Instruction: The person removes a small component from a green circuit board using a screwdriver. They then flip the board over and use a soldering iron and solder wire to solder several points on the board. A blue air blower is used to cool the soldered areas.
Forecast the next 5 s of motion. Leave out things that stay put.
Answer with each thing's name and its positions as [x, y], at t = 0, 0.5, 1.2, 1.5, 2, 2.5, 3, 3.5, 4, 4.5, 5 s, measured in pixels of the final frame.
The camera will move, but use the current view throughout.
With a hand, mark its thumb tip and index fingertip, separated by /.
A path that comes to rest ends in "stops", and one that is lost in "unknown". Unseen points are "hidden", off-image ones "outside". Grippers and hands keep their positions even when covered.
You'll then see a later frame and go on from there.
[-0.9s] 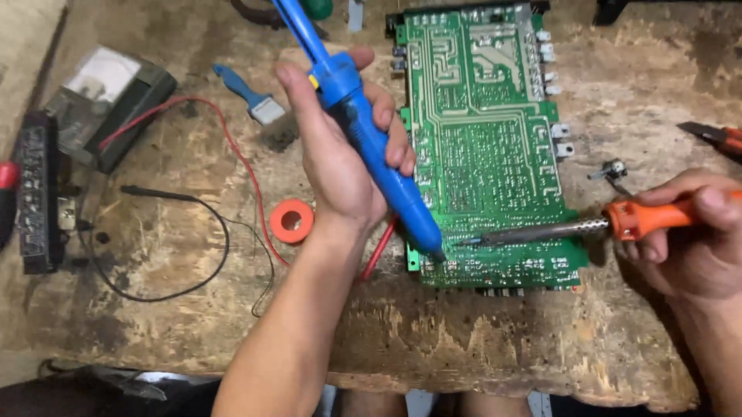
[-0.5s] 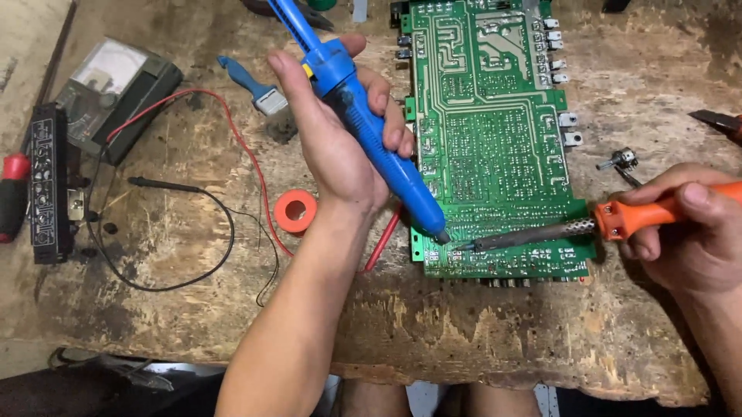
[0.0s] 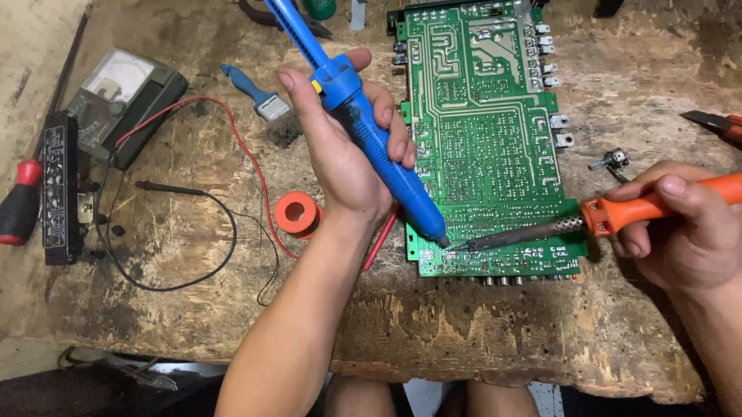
blue desoldering pump with yellow cap: [341, 88] [341, 92] [356, 101] [354, 123] [351, 195] outside [244, 289] [278, 156] [286, 154] [292, 152] [306, 157]
orange-handled soldering iron: [602, 217] [609, 221] [603, 221] [607, 224] outside outside [592, 416] [549, 400] [543, 388] stops
left hand: [284, 82]/[375, 61] [280, 90]/[373, 65] [301, 103]/[392, 72] [316, 136]/[380, 101] [374, 224]/[414, 213] outside [207, 306]/[320, 276] [222, 179]/[304, 105] [232, 178]/[307, 105] [239, 179]/[311, 105] [259, 187]/[325, 115]
right hand: [667, 186]/[617, 193] [678, 186]/[627, 200] [667, 190]/[621, 198] [671, 193]/[625, 202] outside outside outside/[629, 413] outside/[576, 411] outside/[572, 397] outside/[578, 396] outside/[567, 394]

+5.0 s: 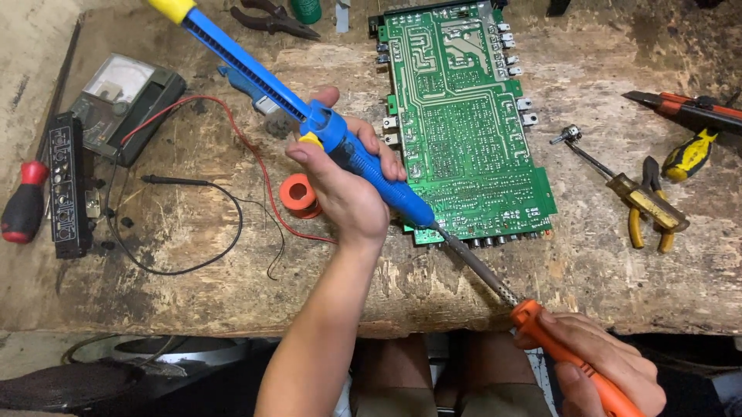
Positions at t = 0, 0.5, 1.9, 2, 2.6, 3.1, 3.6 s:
blue desoldering pump with yellow cap: [326, 129] [311, 121] [461, 401] [429, 390] [304, 163] [311, 170] [300, 179]
orange-handled soldering iron: [529, 316] [577, 331] [550, 330] [590, 316] [553, 327] [547, 329] [620, 327]
left hand: [293, 150]/[338, 96] [274, 131]/[331, 100] [460, 413]/[453, 380] outside/[437, 365] [259, 189]/[315, 120] [270, 199]/[319, 128] [262, 205]/[305, 144]
right hand: [563, 356]/[548, 319] [623, 381]/[602, 325] outside/[566, 353] [660, 398]/[614, 324] [602, 368]/[576, 331] [595, 369]/[572, 337] [682, 392]/[658, 343]

